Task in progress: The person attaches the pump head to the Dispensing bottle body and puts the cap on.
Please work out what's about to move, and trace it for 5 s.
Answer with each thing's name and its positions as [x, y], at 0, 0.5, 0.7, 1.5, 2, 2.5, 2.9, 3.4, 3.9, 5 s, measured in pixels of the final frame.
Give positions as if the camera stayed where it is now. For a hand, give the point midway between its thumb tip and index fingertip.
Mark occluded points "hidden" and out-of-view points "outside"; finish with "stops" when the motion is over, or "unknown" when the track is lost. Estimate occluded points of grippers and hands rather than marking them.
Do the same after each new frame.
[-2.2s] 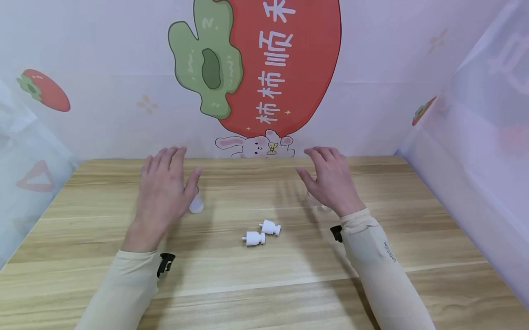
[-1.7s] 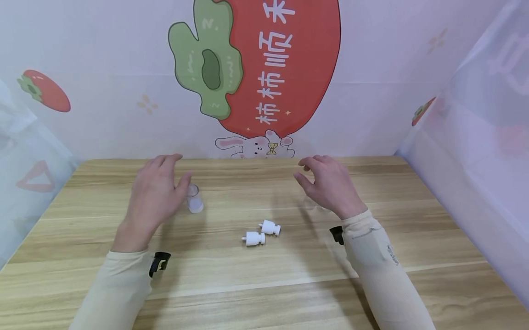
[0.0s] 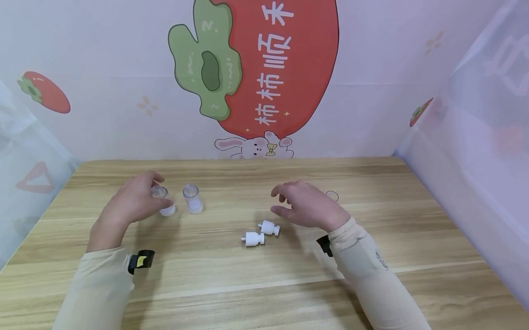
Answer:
clear dispensing bottle body: [164, 201] [163, 201] [163, 201] [162, 194] [162, 188] [163, 183] [163, 177] [168, 172] [174, 173] [191, 178]
left hand: [162, 190] [162, 197] [163, 199] [162, 193] [162, 184] [162, 181] [162, 175] [168, 171] [172, 172] [192, 176]
right hand: [269, 206] [266, 212] [265, 213] [265, 214] [265, 215] [264, 215] [263, 216] [262, 223] [263, 228] [263, 230]

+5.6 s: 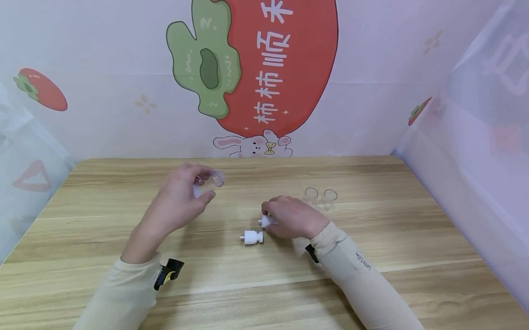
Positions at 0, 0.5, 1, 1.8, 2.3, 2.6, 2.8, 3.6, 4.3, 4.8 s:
clear dispensing bottle body: [207, 184] [215, 188] [222, 191] [231, 196] [233, 197] [236, 200] stops
white pump head: [268, 221] [269, 215] [273, 210] [278, 197] [276, 192] [276, 190] [277, 188] [276, 189] [272, 190] [270, 190]
left hand: [209, 186] [215, 188] [222, 191] [231, 196] [233, 198] [236, 202] [238, 205] [237, 203] stops
right hand: [262, 224] [263, 218] [266, 213] [272, 203] [268, 198] [269, 196] [269, 195] [268, 195] [264, 195] [264, 195]

